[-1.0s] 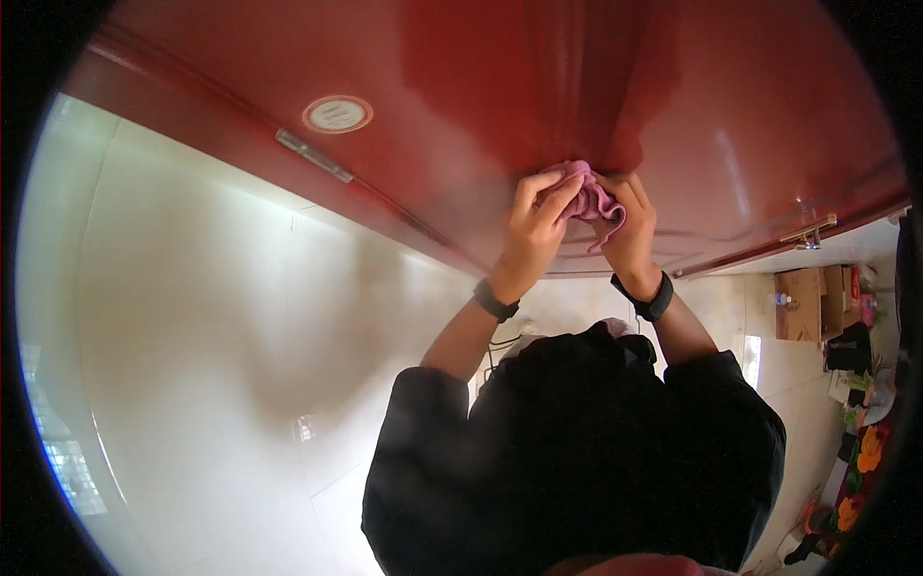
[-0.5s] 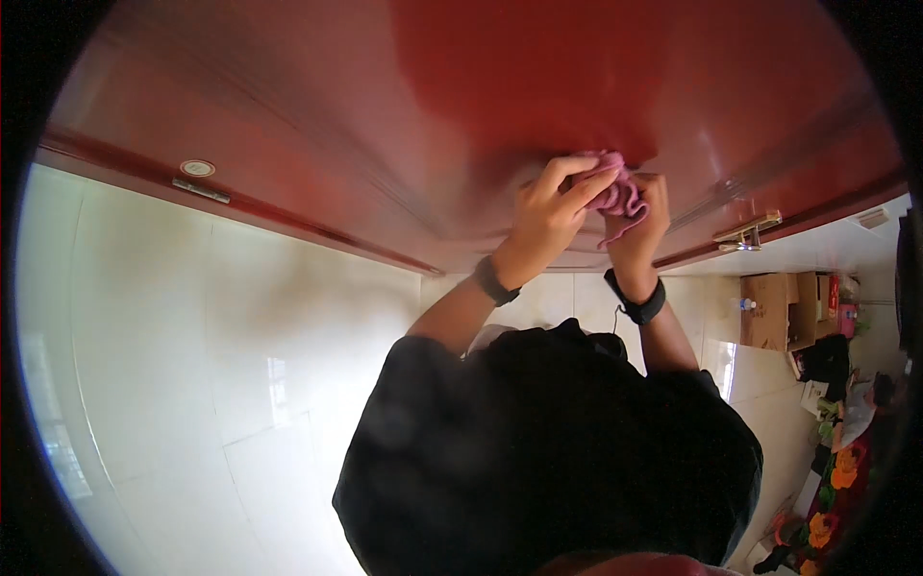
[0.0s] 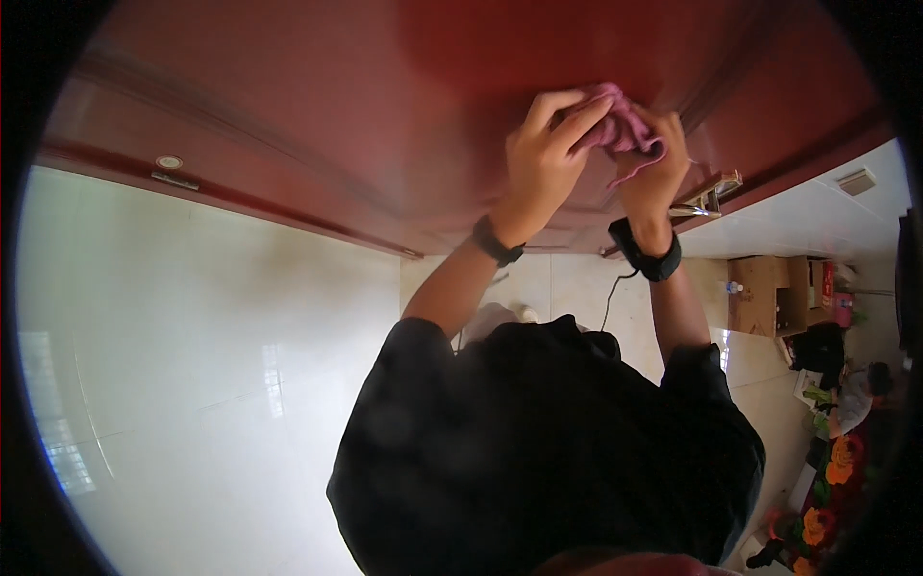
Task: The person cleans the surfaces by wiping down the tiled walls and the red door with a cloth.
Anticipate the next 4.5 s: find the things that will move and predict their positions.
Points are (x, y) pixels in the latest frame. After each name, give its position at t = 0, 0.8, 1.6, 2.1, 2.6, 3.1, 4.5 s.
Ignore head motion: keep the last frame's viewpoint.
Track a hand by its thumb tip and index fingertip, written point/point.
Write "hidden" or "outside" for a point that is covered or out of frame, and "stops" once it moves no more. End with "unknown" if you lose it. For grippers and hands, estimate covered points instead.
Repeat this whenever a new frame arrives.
pink cloth: (620, 125) (511, 189) (459, 194) (541, 162) (664, 212) (641, 209) (691, 280)
red door: (461, 122) (461, 122) (461, 122) (461, 122) (461, 122) (461, 122) (527, 53)
left hand: (591, 123)/(607, 97) (495, 188)/(501, 168) (448, 195)/(442, 177) (524, 156)/(525, 133) (646, 211)/(656, 186) (628, 209)/(638, 189) (665, 277)/(660, 261)
right hand: (618, 135)/(623, 104) (513, 188)/(511, 168) (466, 203)/(463, 178) (537, 177)/(543, 139) (667, 214)/(671, 192) (656, 210)/(654, 199) (705, 284)/(694, 268)

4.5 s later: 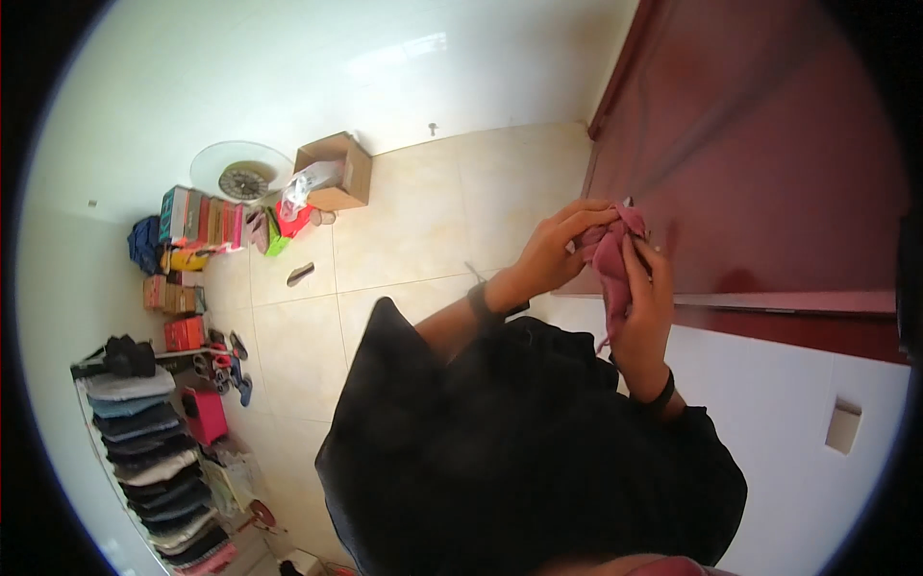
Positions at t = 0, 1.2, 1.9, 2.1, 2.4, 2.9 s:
pink cloth: (613, 256) (372, 134) (435, 132) (449, 110) (415, 102) (407, 65)
red door: (743, 166) (541, 27) (494, 63) (495, 61) (499, 52) (516, 31)
left hand: (605, 240)/(621, 212) (377, 113)/(365, 91) (429, 138)/(420, 124) (436, 112)/(429, 99) (406, 112)/(398, 96) (401, 75)/(395, 58)
right hand: (614, 274)/(629, 234) (392, 137)/(369, 106) (459, 132)/(443, 119) (468, 115)/(456, 101) (435, 103)/(424, 92) (431, 75)/(417, 64)

